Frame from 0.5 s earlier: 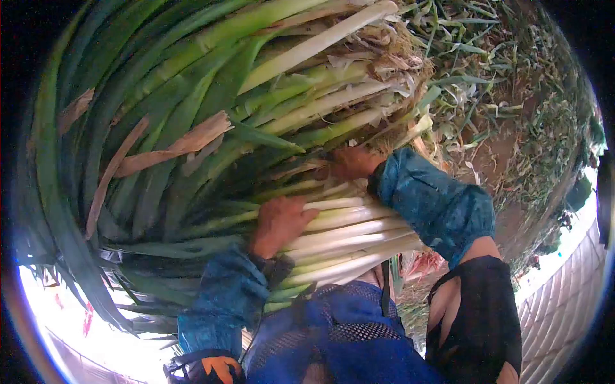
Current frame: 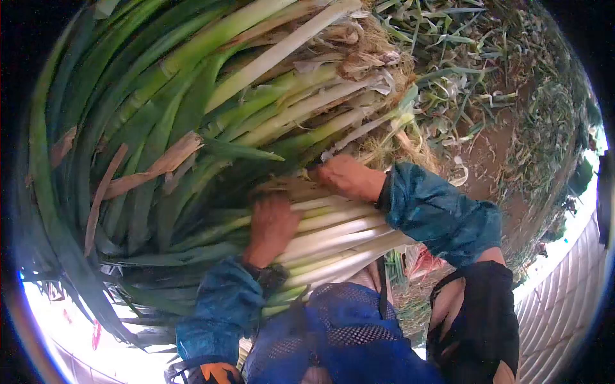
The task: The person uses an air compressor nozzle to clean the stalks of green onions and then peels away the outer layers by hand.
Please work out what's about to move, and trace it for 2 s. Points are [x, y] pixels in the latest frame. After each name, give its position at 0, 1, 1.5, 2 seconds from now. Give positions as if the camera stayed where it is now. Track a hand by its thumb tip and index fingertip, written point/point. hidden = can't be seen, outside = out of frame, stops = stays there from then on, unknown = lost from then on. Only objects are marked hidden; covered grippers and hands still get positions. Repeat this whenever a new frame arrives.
left hand: [299, 215]/[284, 200] [300, 224]/[289, 217] [322, 200]/[321, 202] [311, 205]/[312, 206]
right hand: [321, 180]/[320, 173] [344, 182]/[344, 169] [355, 196]/[368, 190] [397, 158]/[408, 155]

